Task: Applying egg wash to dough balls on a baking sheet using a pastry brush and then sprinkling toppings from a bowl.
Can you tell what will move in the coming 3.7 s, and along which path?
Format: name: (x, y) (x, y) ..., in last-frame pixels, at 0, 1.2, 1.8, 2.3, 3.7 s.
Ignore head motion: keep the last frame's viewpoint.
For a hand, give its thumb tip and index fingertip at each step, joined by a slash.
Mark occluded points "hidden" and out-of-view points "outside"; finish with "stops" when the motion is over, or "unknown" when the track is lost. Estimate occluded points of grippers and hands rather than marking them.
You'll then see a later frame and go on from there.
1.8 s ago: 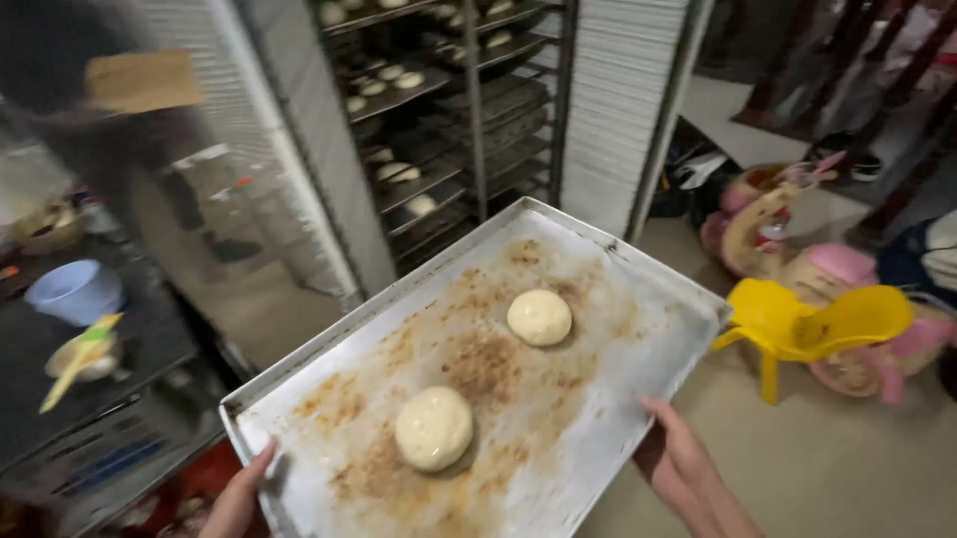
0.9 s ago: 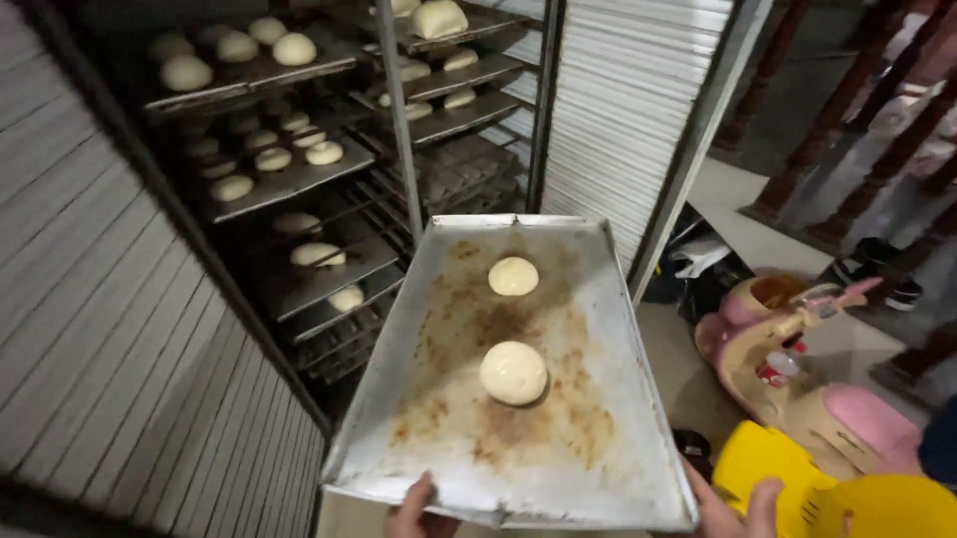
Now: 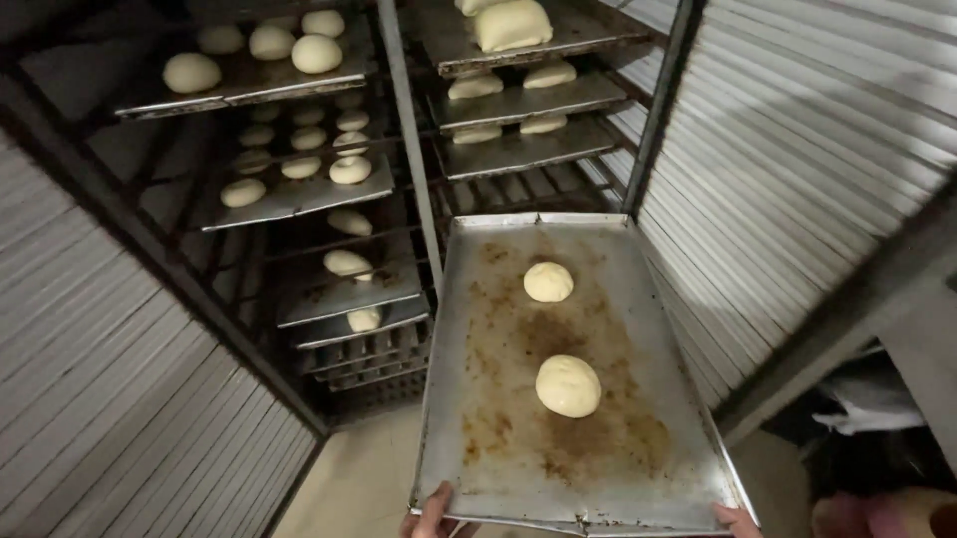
metal baking tray with two dough balls: (561, 351) (520, 313) (523, 326) (529, 334) (524, 311)
metal baking tray with six dough balls: (257, 57) (257, 57) (257, 57) (257, 57) (204, 169)
left hand: (438, 482)/(430, 497) (444, 407)/(438, 433) (436, 386)/(432, 408) (440, 367)/(445, 391) (202, 227)/(215, 234)
right hand: (721, 517)/(699, 501) (634, 360)/(624, 343) (620, 338)/(610, 325) (618, 319)/(611, 323) (456, 367)/(437, 385)

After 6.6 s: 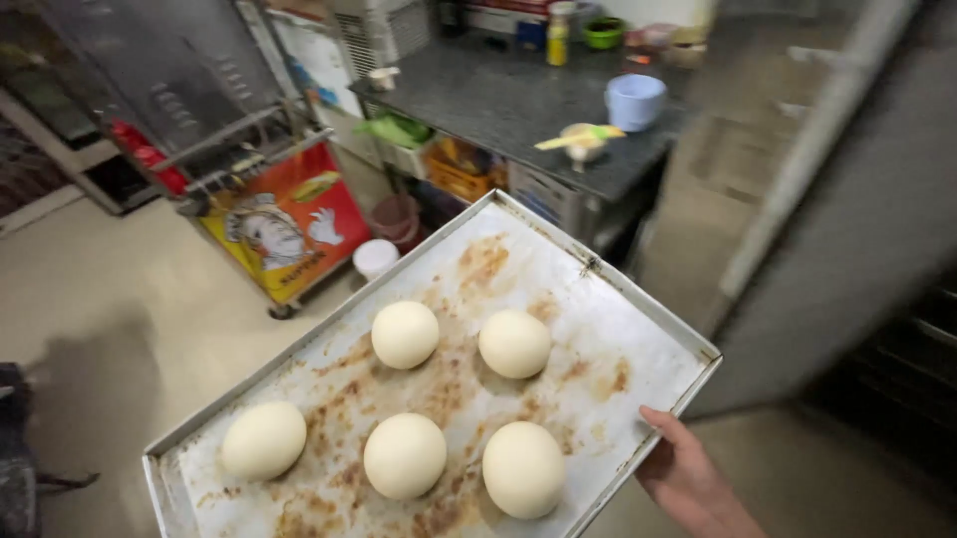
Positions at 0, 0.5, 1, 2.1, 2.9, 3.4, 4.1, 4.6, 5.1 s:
metal baking tray with six dough balls: (434, 411) (476, 317) (516, 322) (519, 320) (528, 293) stops
yellow and green pastry brush: (580, 138) (580, 138) (580, 138) (580, 138) (580, 138) (761, 204) (706, 76) (613, 131) (363, 185)
cream cup of egg wash: (583, 145) (583, 145) (583, 145) (583, 145) (583, 145) (767, 172) (663, 204) (575, 261) (508, 224)
right hand: (643, 412)/(619, 397) (618, 313)/(604, 320) (662, 349)/(654, 363) (657, 359)/(660, 386) (796, 293)/(793, 304) (750, 276)/(753, 295) (680, 236)/(696, 257) (610, 260)/(608, 276) (544, 273)/(557, 292)

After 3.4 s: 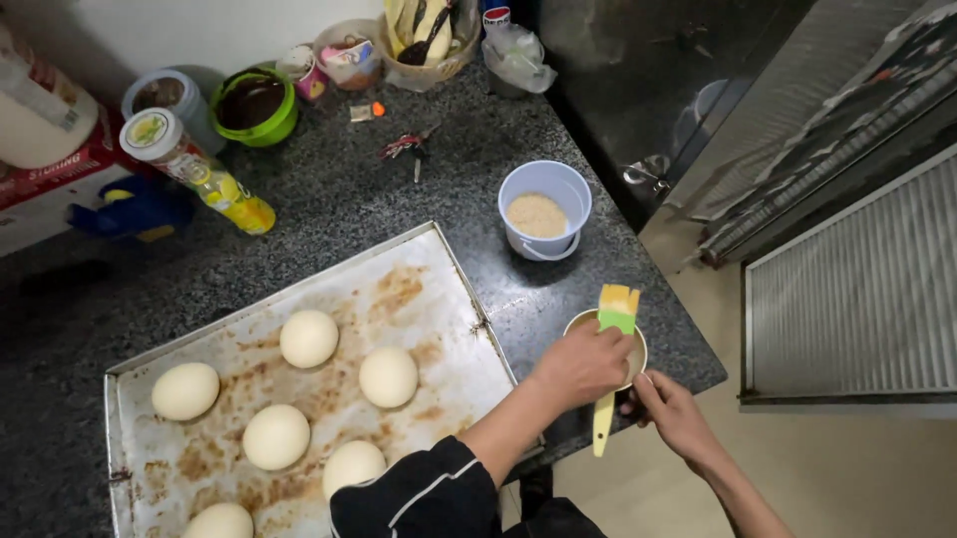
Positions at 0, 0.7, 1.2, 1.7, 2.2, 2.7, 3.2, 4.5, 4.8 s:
yellow and green pastry brush: (610, 366) (73, 504) outside outside outside outside outside outside outside
cream cup of egg wash: (606, 348) (427, 383) (290, 458) (82, 461) outside outside outside (22, 432) (3, 443)
left hand: (618, 363)/(615, 364) (378, 353)/(385, 355) (231, 439)/(217, 467) outside (33, 397)/(58, 408) (231, 405)/(200, 395) (61, 458)/(73, 449) (211, 463)/(220, 459) (230, 442)/(234, 440)
right hand: (636, 376)/(633, 403) (488, 391)/(506, 423) (351, 458)/(357, 469) (289, 437)/(307, 462) (316, 404)/(327, 432) (333, 387)/(342, 417) (341, 386)/(349, 411) (355, 403)/(360, 433) (366, 405)/(369, 428)

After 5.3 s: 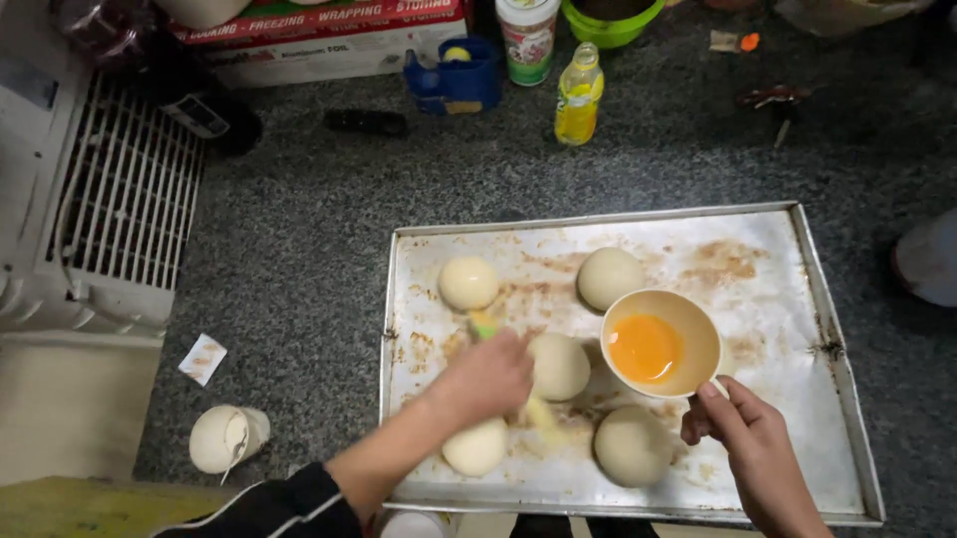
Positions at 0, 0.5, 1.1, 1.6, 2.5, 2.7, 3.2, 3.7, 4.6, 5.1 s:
yellow and green pastry brush: (511, 374) (411, 302) (465, 295) (592, 313) (774, 341) (554, 243) (506, 240) (554, 267) (554, 309) (646, 308)
cream cup of egg wash: (659, 344) (629, 343) (646, 353) (688, 376) (728, 361) (718, 343) (764, 327) (774, 329) (794, 336) (805, 342)
left hand: (482, 389)/(495, 379) (420, 292)/(423, 288) (461, 311)/(474, 311) (626, 311)/(618, 308) (767, 330)/(757, 329) (586, 230)/(588, 239) (529, 227)/(525, 248) (570, 264)/(571, 276) (547, 322)/(576, 322) (611, 316)/(623, 299)
right hand: (705, 389)/(695, 415) (672, 382)/(668, 418) (691, 393)/(689, 427) (749, 408)/(759, 441) (787, 396)/(782, 423) (782, 382)/(783, 416) (822, 372)/(804, 394) (829, 370)/(818, 401) (853, 379)/(836, 404) (862, 387)/(846, 410)

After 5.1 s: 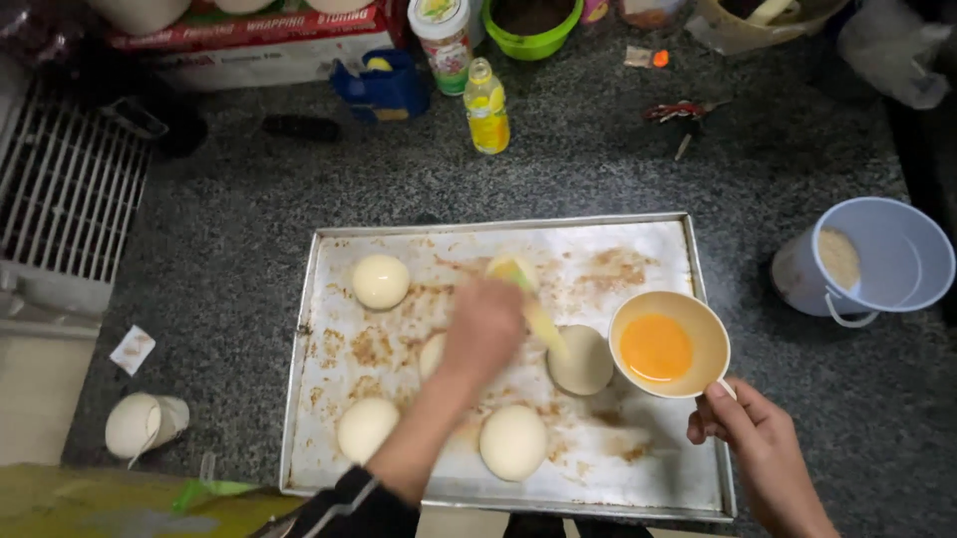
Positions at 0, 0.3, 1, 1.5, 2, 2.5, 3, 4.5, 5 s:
yellow and green pastry brush: (531, 309) (536, 284) (551, 348) (562, 336) (530, 382) (481, 330) (554, 333) (524, 306) (473, 326)
cream cup of egg wash: (668, 345) (666, 353) (677, 367) (676, 373) (661, 376) (654, 370) (672, 391) (729, 379) (730, 375)
left hand: (499, 316)/(509, 301) (519, 292)/(528, 288) (534, 342)/(538, 345) (549, 336)/(549, 340) (531, 381)/(528, 377) (481, 338)/(494, 338) (585, 336)/(586, 333) (528, 291)/(523, 321) (486, 335)/(488, 340)
right hand: (711, 389)/(698, 411) (709, 395)/(692, 417) (715, 414)/(700, 438) (714, 424)/(697, 446) (698, 426)/(683, 454) (696, 419)/(681, 441) (724, 430)/(721, 462) (781, 423)/(774, 456) (783, 420)/(776, 452)

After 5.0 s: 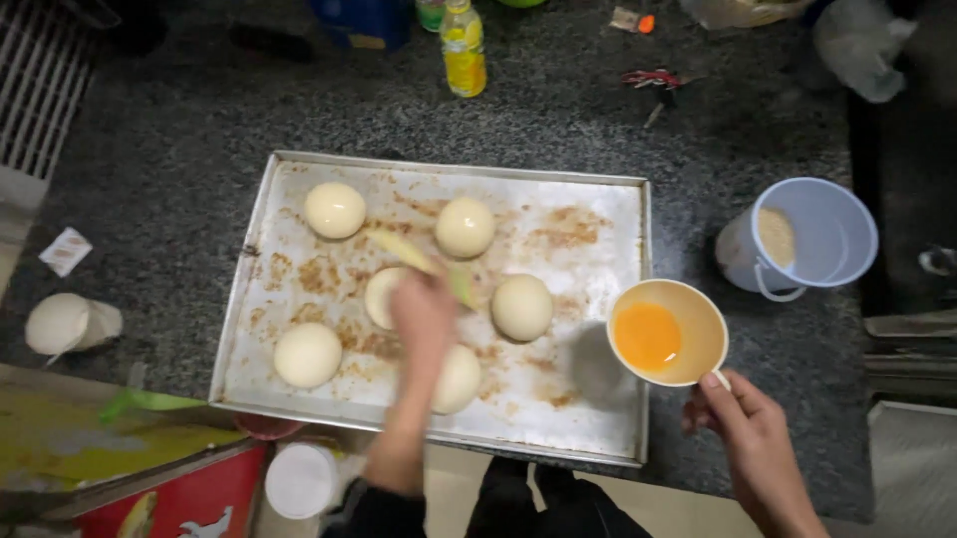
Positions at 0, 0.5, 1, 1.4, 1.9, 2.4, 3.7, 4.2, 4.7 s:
yellow and green pastry brush: (431, 266) (585, 408) (466, 314) (523, 299) (572, 361) (567, 430) (490, 330) (582, 386) (545, 338)
cream cup of egg wash: (667, 333) (676, 335) (675, 345) (696, 352) (709, 359) (715, 363) (686, 348) (674, 357) (583, 364)
left hand: (442, 276)/(444, 283) (563, 378)/(566, 382) (482, 325)/(489, 315) (519, 312)/(531, 284) (554, 372)/(560, 365) (564, 439)/(559, 441) (501, 328)/(504, 322) (565, 364)/(567, 378) (579, 346)/(569, 346)
right hand: (708, 377)/(697, 406) (716, 377)/(711, 408) (717, 385)/(709, 420) (735, 397)/(723, 426) (751, 406)/(729, 429) (755, 409)/(734, 428) (728, 385)/(729, 419) (718, 394)/(713, 425) (637, 399)/(640, 428)

